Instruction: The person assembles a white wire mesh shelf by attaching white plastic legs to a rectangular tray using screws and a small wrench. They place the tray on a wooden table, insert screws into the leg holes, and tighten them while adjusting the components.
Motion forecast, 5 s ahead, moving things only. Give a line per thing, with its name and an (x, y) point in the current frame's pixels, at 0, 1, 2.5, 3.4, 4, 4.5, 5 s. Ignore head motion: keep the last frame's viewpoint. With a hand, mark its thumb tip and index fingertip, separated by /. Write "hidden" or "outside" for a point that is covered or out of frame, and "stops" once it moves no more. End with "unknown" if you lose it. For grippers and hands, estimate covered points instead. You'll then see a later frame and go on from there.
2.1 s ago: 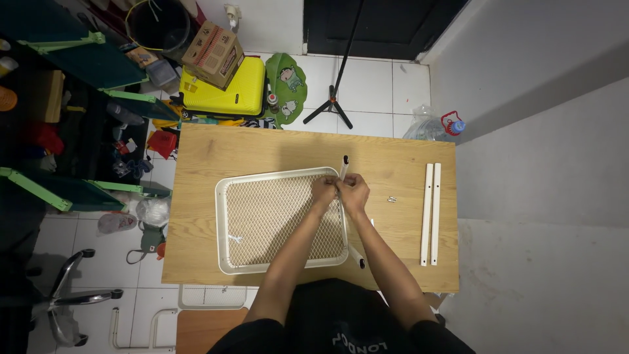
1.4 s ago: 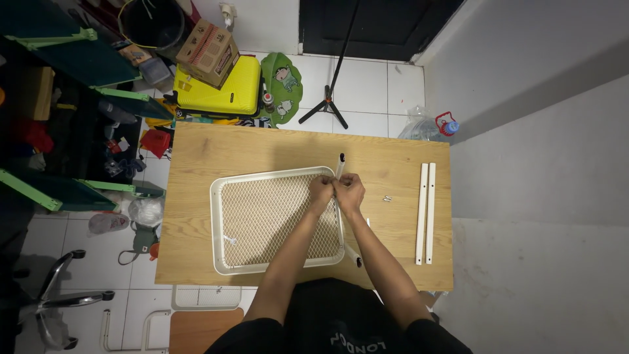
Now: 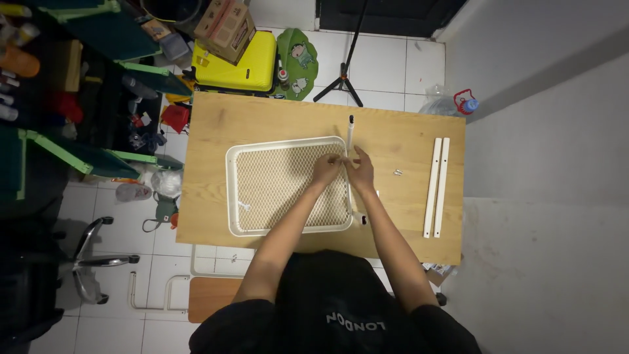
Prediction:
white mesh tray with legs: (288, 187) (284, 189) (300, 190) (282, 198) (272, 184) (283, 196) (288, 183)
left hand: (339, 158)/(338, 156) (304, 210)/(306, 205) (281, 151)/(280, 146) (231, 187)/(226, 186) (238, 212)/(228, 210) (247, 212)/(246, 219) (263, 215)/(266, 219)
right hand: (344, 159)/(357, 146) (339, 240)/(351, 234) (336, 222)/(330, 221) (332, 206)/(340, 191) (303, 240)/(318, 230) (337, 225)/(339, 216) (347, 196)/(347, 190)

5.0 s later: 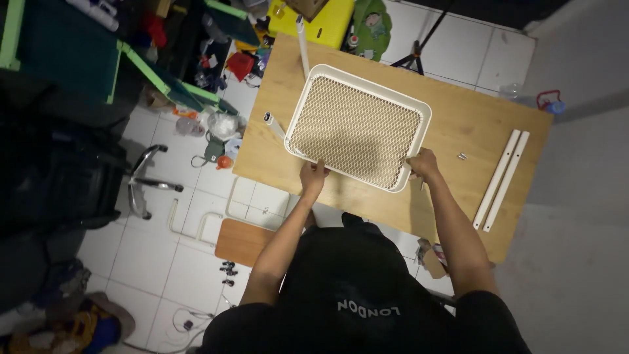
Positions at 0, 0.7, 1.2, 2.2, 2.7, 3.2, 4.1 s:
white mesh tray with legs: (357, 128) (358, 126) (366, 127) stops
small white wrench: hidden hidden hidden (421, 186) (425, 184) (431, 176) hidden
small silver screw: (462, 158) (462, 158) (462, 158) (462, 158) (483, 148) (481, 151) (475, 159)
left hand: (322, 159)/(321, 164) (327, 162)/(328, 166) (337, 166)/(339, 180) (444, 171)/(437, 176) (445, 170)/(442, 173) (437, 172)/(435, 175) (409, 165)/(406, 166)
right hand: (408, 160)/(408, 154) (407, 155)/(408, 149) (412, 160)/(423, 155) (473, 161)/(471, 156) (465, 152)/(467, 149) (461, 151)/(466, 148) (445, 159)/(453, 157)

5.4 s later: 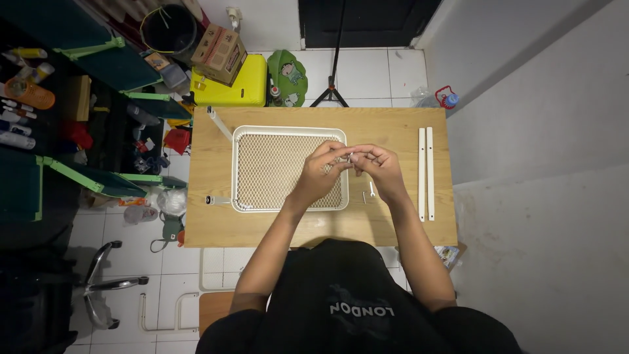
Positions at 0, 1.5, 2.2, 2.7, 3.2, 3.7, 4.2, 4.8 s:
small silver screw: (351, 156) (300, 164) (307, 164) (306, 167) (303, 169) (307, 169) (310, 163) (306, 163)
left hand: (346, 164)/(355, 149) (296, 165)/(299, 163) (302, 158)/(302, 165) (308, 175)/(304, 161) (304, 173)/(301, 164) (300, 168)/(300, 164) (309, 176)/(305, 160) (300, 173)/(295, 166)
right hand: (355, 158)/(351, 151) (302, 157)/(306, 170) (307, 167)/(306, 161) (316, 164)/(311, 167) (312, 166)/(305, 171) (315, 172)/(311, 165) (316, 169)/(317, 163) (312, 168)/(311, 166)

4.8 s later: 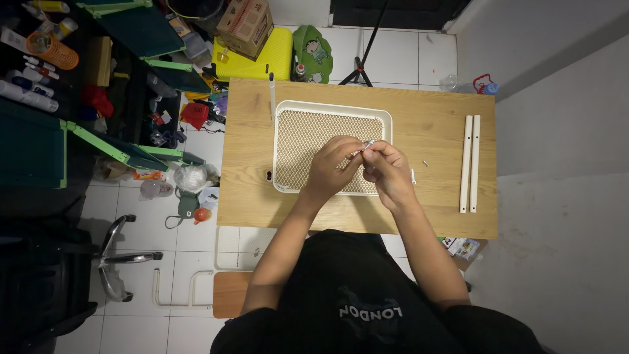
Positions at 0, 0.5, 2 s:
small silver screw: (369, 144) (368, 150) (365, 159)

